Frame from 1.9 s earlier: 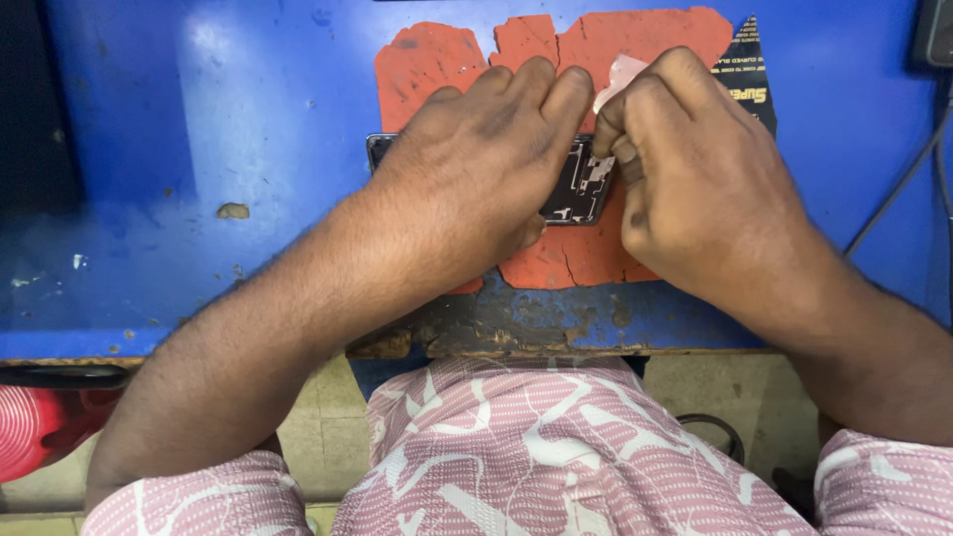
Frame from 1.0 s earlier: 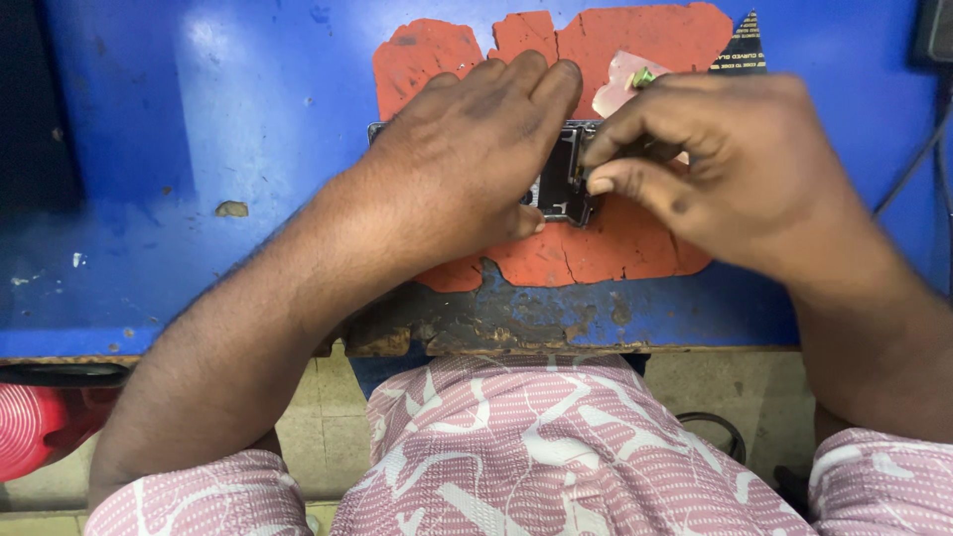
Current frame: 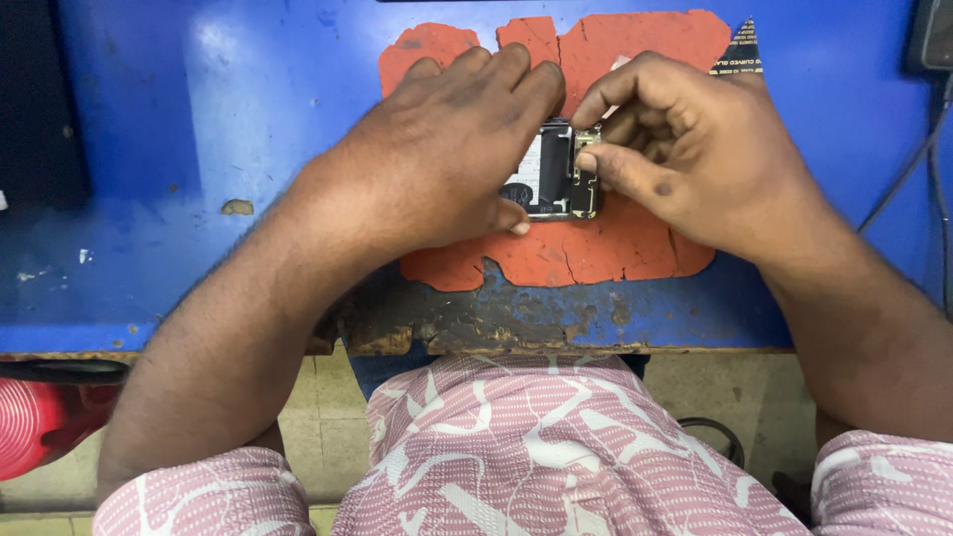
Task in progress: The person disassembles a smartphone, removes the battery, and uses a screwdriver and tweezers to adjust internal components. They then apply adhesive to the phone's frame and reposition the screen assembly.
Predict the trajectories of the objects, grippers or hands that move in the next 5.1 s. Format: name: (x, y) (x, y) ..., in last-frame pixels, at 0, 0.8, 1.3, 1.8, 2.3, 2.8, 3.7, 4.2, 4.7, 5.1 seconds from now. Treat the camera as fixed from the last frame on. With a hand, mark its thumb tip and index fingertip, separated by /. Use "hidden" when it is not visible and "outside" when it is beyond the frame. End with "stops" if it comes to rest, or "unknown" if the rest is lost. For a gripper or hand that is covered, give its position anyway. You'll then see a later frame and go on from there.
opened smartphone with exposed battery: (487, 170) (476, 173) (477, 176) (483, 170) (483, 170) (486, 172) (486, 175) (482, 177) (469, 179) (489, 162)
small black and silver internal cover plate: (587, 171) (604, 123) (616, 75) (628, 23) outside stops
green precision screwdriver: (668, 109) (668, 109) (668, 109) (668, 109) (668, 109) (668, 109) (668, 109) (648, 113) (636, 100) (681, 110)
left hand: (513, 232)/(543, 106) (505, 235)/(539, 96) (514, 238)/(533, 102) (512, 232)/(529, 93) (506, 234)/(527, 114) (511, 240)/(526, 128) (513, 242)/(528, 131) (535, 178)/(540, 133) (544, 169)/(563, 131) (548, 216)/(560, 109)
right hand: (587, 155)/(583, 121) (633, 91)/(650, 52) outside (730, 26)/(726, 12) (684, 51)/(685, 51) (671, 77)/(667, 73) (660, 78)/(659, 75) (657, 92)/(653, 79) (651, 87)/(651, 75) (668, 124)/(697, 90)

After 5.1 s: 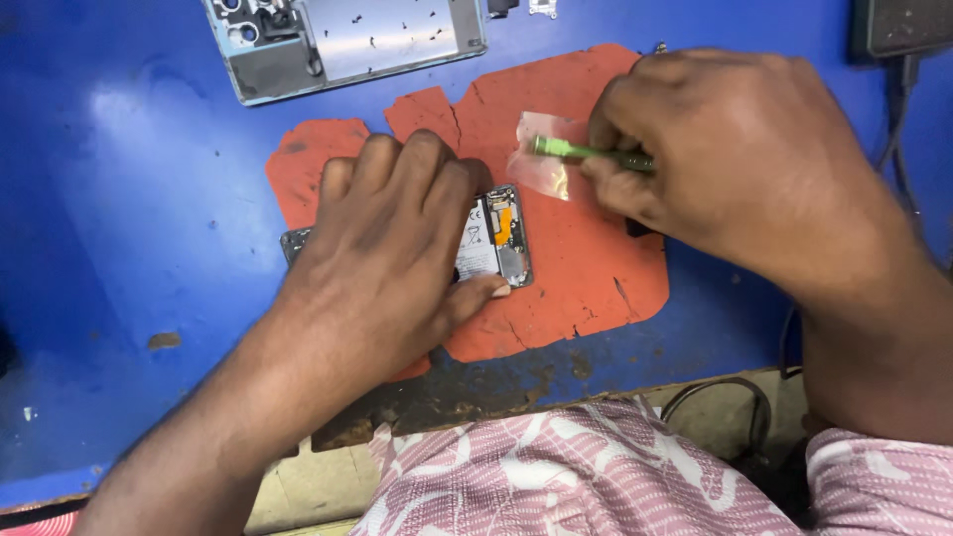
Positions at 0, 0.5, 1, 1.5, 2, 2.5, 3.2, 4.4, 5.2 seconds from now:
green precision screwdriver: (610, 156) (608, 103) (592, 126) (588, 127) (568, 115) (557, 120) (580, 107) (590, 128) (576, 110)
left hand: (488, 294)/(474, 187) (500, 296)/(476, 179) (497, 286)/(480, 188) (484, 250)/(487, 181) (488, 245)/(487, 203) (534, 264)/(497, 179) (517, 252)/(491, 194) (479, 247)/(484, 188) (478, 245)/(488, 189)
right hand: (599, 176)/(622, 137) (581, 145)/(578, 110) (562, 159)/(568, 128) (539, 179)/(557, 141) (561, 143)/(550, 126) (549, 159)/(538, 135) (561, 135)/(564, 127) (544, 188)/(554, 151) (558, 147)/(555, 130)

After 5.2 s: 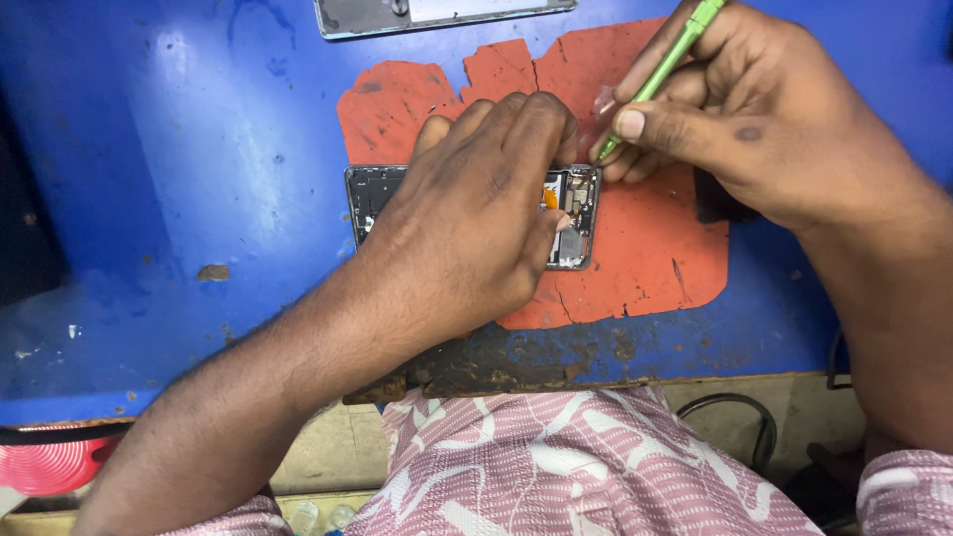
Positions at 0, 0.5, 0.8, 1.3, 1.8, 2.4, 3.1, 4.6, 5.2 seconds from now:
opened smartphone with exposed battery: (474, 217) (476, 220) (475, 221) (468, 221) (460, 221) (459, 219) (457, 221) (455, 201) (434, 190)
green precision screwdriver: (657, 79) (657, 86) (653, 87) (683, 75) (683, 114) (663, 93) (613, 210) (779, 79) (714, 118)
left hand: (535, 212)/(558, 151) (546, 219)/(559, 152) (553, 223)/(563, 156) (522, 210)/(557, 147) (523, 201)/(552, 145) (526, 196)/(549, 142) (529, 193)/(539, 135) (517, 173)/(530, 116) (515, 156)/(504, 97)
right hand: (633, 116)/(631, 100) (624, 130)/(621, 103) (624, 130)/(617, 105) (644, 114)/(654, 95) (622, 169)/(650, 134) (619, 146)/(635, 115) (619, 207)/(595, 182) (742, 106)/(717, 118) (660, 184)/(626, 148)

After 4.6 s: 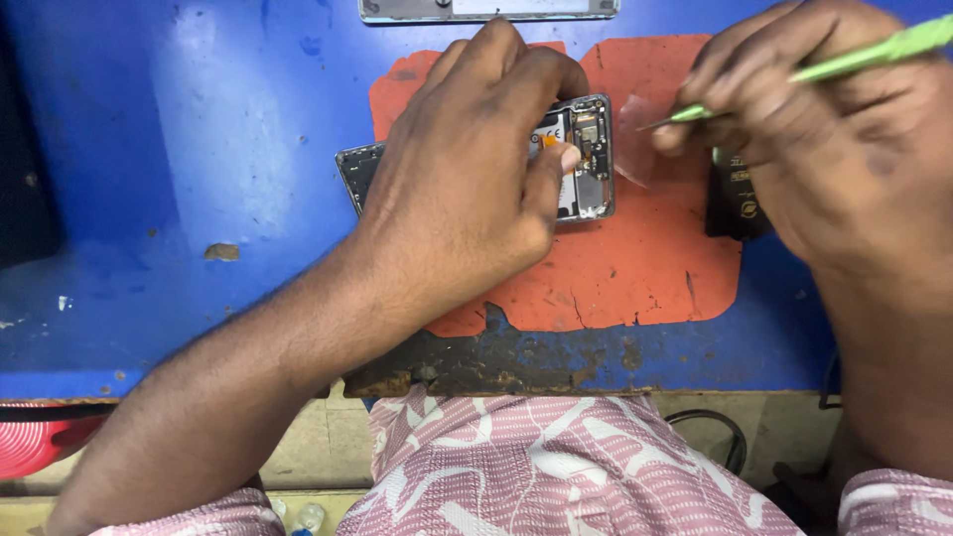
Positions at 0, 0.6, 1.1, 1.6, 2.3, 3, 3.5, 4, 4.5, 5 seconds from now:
opened smartphone with exposed battery: (479, 179) (463, 164) (452, 154) (454, 155) (462, 161) (470, 162) (469, 162) (472, 165) (476, 178) (484, 190)
green precision screwdriver: (816, 71) (743, 112) (670, 172) (687, 132) (738, 153) (767, 140) (756, 168) (773, 109) (766, 163) (794, 113)
left hand: (544, 155)/(564, 98) (546, 137)/(545, 73) (539, 106)/(524, 37) (538, 113)/(529, 50) (548, 129)/(539, 63) (553, 131)/(546, 69) (546, 139)/(546, 74) (546, 145)/(552, 76) (555, 165)/(567, 113) (557, 174)/(584, 132)
right hand: (780, 94)/(750, 109) (686, 174)/(652, 138) (634, 236)/(598, 118) (682, 166)/(607, 121) (645, 147)/(667, 134) (672, 143)/(696, 124) (666, 152)/(678, 145) (687, 132)/(715, 104) (674, 143)/(700, 133) (689, 131)/(737, 99)

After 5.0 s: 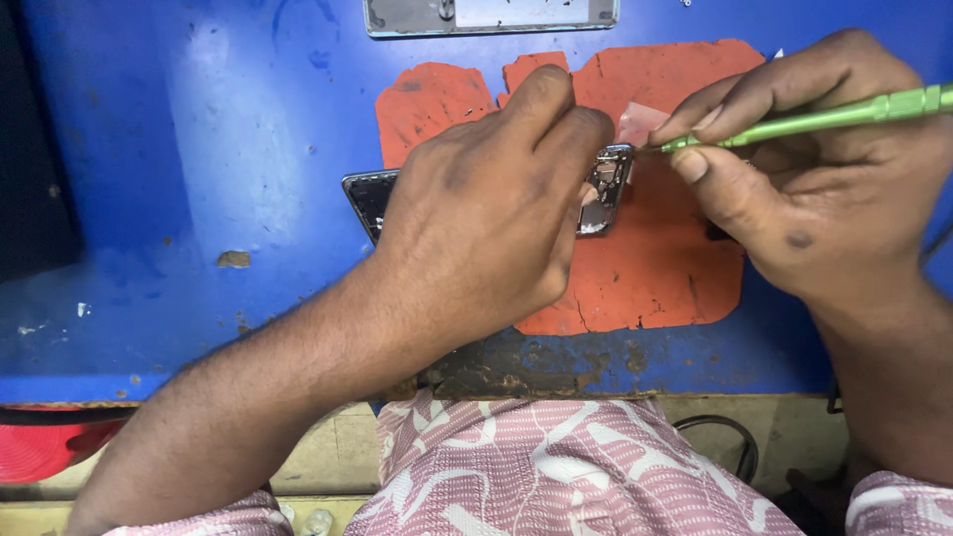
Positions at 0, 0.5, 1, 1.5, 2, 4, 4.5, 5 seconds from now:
opened smartphone with exposed battery: (488, 201) (488, 204) (496, 207) (499, 206) (502, 205) (511, 225) stops
green precision screwdriver: (797, 125) (789, 130) (800, 103) (804, 158) (801, 157) (650, 120) stops
left hand: (560, 184)/(587, 144) (550, 205)/(579, 154) (598, 221)/(616, 173) (584, 242)/(608, 175) (595, 231)/(614, 179) unknown
right hand: (692, 143)/(740, 111) (677, 155)/(715, 122) (683, 153)/(709, 128) (671, 171)/(710, 145) (663, 185)/(693, 159) (836, 123)/(852, 129) (849, 192)/(865, 201) (839, 180)/(857, 175)

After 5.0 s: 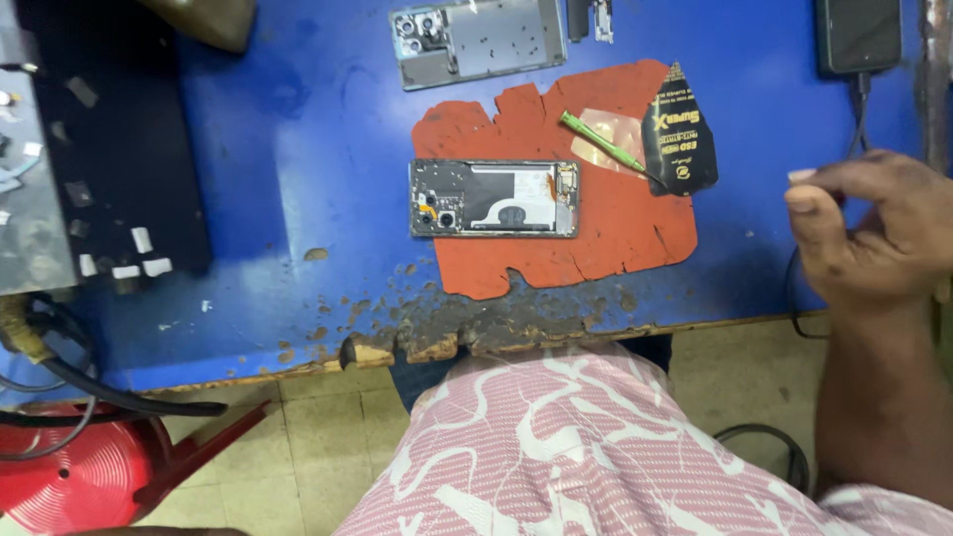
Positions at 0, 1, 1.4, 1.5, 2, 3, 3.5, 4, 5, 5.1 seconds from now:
opened smartphone with exposed battery: (494, 199) (510, 188) (517, 180) stops
metal tweezers: hidden (715, 202) (708, 225) (705, 225) (694, 240) (709, 174) (716, 186) (706, 162) (710, 174) (710, 175)
left hand: (191, 267)/(147, 236) (532, 236)/(573, 139) (544, 228)/(580, 140) (545, 229)/(579, 142) (549, 233)/(580, 144) (542, 233)/(582, 146) (542, 234)/(585, 140) (544, 232)/(587, 142) (545, 241)/(584, 139) (544, 241)/(583, 138)
right hand: (780, 182)/(799, 179) (665, 210)/(683, 197) (653, 218)/(677, 206) (651, 219)/(673, 207) (642, 223)/(665, 217) (666, 182)/(672, 177) (663, 187)/(670, 184) (664, 176)/(663, 168) (661, 177)/(675, 167) (661, 178)/(675, 168)

